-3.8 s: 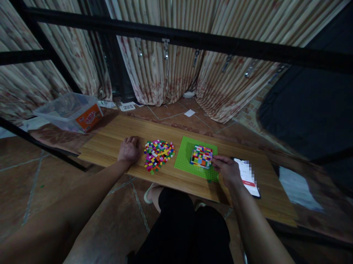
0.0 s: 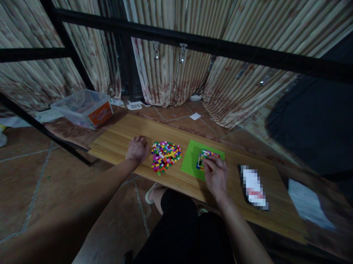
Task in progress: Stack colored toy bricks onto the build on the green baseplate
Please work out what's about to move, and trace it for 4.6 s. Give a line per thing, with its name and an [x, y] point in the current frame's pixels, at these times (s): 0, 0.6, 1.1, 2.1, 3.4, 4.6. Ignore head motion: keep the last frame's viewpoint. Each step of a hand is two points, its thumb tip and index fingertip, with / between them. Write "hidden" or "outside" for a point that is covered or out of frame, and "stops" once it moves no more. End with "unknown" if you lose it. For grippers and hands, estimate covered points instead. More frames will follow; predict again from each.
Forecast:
right hand: [205, 163]/[201, 160] [205, 165]/[201, 159] [205, 166]/[201, 159] [169, 161]/[165, 160] [206, 161]/[205, 161] [208, 164]/[203, 161]

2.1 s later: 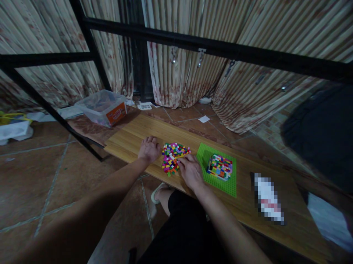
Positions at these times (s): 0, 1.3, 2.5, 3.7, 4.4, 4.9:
small green toy brick: [169, 175] [169, 175] [169, 175] [168, 174] [181, 174] [220, 183]
right hand: [180, 162]/[175, 161] [218, 165]/[216, 165] [220, 168]/[214, 165] [168, 177]/[169, 175] [182, 175]/[181, 177] [220, 183]/[218, 181]

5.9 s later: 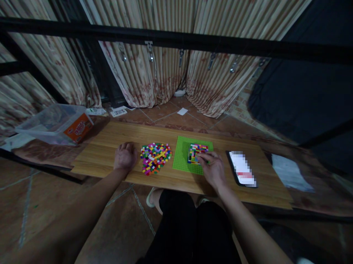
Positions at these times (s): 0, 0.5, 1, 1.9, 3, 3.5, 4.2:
right hand: [199, 156]/[196, 155] [196, 154]/[195, 153] [196, 154]/[196, 154] [162, 177]/[155, 177] [167, 163]/[162, 162] [164, 173]/[161, 174] [166, 161]/[162, 160]

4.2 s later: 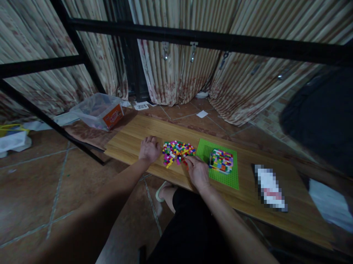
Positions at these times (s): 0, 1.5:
right hand: [187, 160]/[183, 159] [211, 172]/[211, 167]

